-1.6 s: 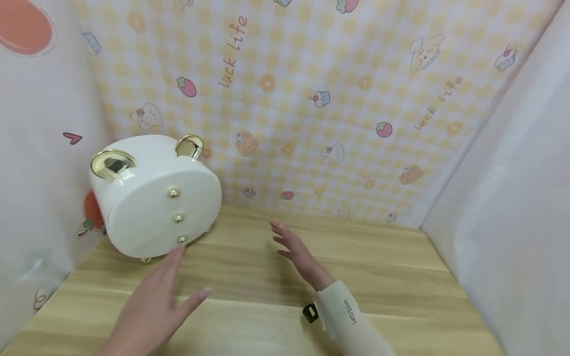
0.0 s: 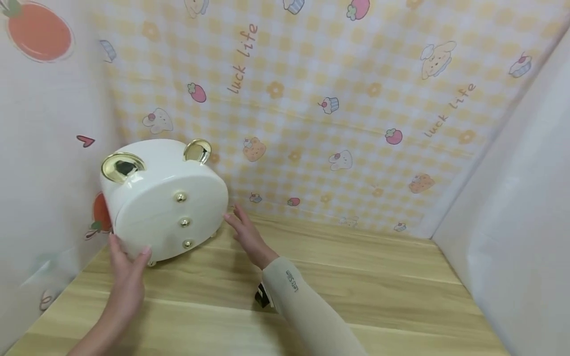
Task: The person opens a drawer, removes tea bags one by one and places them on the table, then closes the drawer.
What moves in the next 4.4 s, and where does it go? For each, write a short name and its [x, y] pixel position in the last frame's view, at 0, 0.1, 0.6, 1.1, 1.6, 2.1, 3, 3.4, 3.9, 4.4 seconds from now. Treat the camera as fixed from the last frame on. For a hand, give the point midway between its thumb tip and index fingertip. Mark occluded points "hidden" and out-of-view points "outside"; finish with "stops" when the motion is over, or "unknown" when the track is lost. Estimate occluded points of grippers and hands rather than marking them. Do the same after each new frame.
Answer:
white bear-shaped drawer cabinet with gold ears: [166, 202] [166, 202] [166, 201] [166, 201] [170, 204] [181, 208] [218, 212] [239, 211] [264, 209] [282, 209]
white arched drawer with gold knob: [175, 197] [175, 197] [175, 197] [175, 197] [178, 200] [187, 206] [221, 218] [242, 218] [266, 215] [285, 215]
white rectangular drawer with gold knob: [180, 222] [180, 222] [180, 222] [180, 223] [183, 225] [191, 232] [222, 242] [241, 242] [263, 239] [281, 237]
left hand: [116, 240] [119, 240] [112, 234] [107, 227] [113, 228] [125, 231] [164, 230] [189, 225] [217, 219] [239, 216]
right hand: [225, 208] [227, 206] [224, 201] [216, 194] [221, 197] [233, 205] [264, 226] [284, 229] [303, 225] [314, 225]

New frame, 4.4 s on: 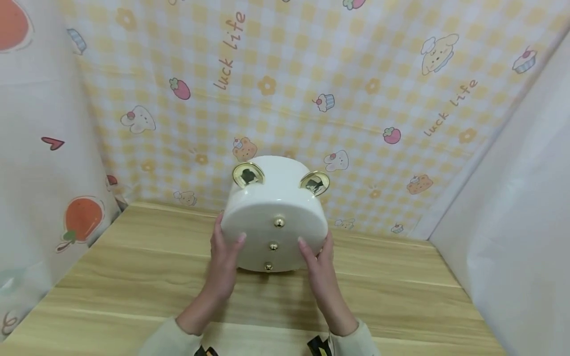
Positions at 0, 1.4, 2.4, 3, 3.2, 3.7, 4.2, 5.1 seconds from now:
white arched drawer with gold knob: [278, 221] [288, 214] stops
left hand: [228, 224] [242, 219] [241, 213] [240, 213] [242, 213] [242, 213] [243, 207] [252, 185]
right hand: [310, 232] [318, 229] [320, 227] [331, 224] [331, 223] [327, 224] [338, 223] [301, 236]

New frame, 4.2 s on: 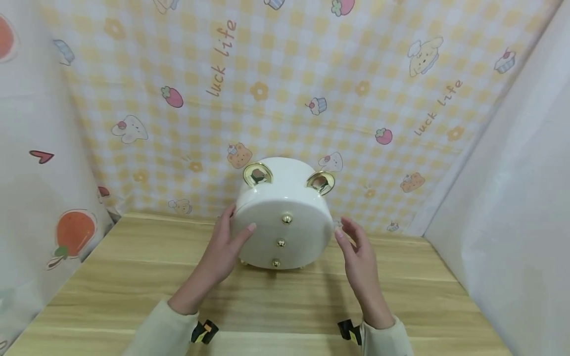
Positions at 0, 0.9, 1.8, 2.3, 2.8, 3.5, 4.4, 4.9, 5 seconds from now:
white arched drawer with gold knob: [286, 217] [286, 217] [286, 217] [286, 217] [286, 217] [284, 223] [285, 238] [285, 248] [286, 249]
left hand: [241, 212] [249, 190] [270, 177] [272, 184] [270, 182] [267, 180] stops
right hand: [336, 224] [300, 239] [280, 226] [277, 220] [277, 221] [278, 231] [280, 252] [280, 262] [280, 265]

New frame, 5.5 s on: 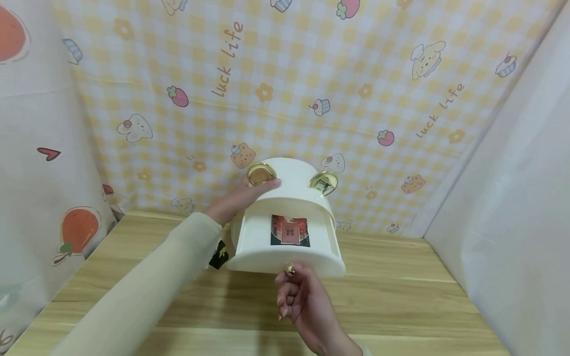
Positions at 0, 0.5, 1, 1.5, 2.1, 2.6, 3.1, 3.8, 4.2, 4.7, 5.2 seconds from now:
red and black tea bag packet: [289, 230] [289, 230] [289, 230] [289, 230] [289, 230] [284, 231] [283, 233] [295, 230] [327, 215] [372, 251] [361, 304]
left hand: [273, 178] [274, 179] [274, 177] [273, 180] [272, 178] [272, 178] [269, 176] [270, 177] [268, 175] [261, 175] [261, 175]
right hand: [283, 274] [295, 299] [332, 235] [303, 220] [288, 236] [288, 238] [288, 235] [304, 222] [344, 203] [384, 237] [366, 290]

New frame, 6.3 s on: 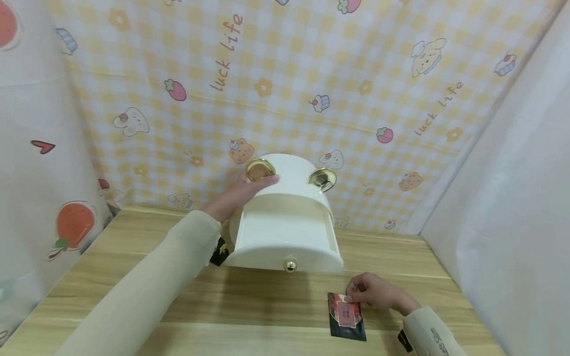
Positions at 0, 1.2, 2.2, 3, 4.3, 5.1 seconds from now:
white arched drawer with gold knob: [286, 253] [286, 253] [286, 254] [285, 242] [285, 216] [286, 212]
right hand: [345, 302] [313, 295] [280, 274] [278, 258] [278, 227] [281, 221]

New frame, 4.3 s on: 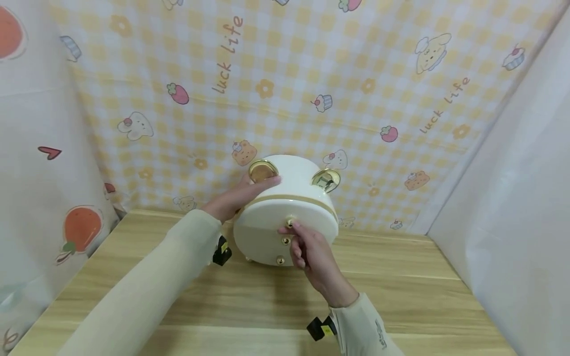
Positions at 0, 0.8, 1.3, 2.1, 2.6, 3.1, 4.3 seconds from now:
right hand: [282, 229] [285, 222] [289, 224] [281, 251] [281, 242] [281, 243] [281, 256]

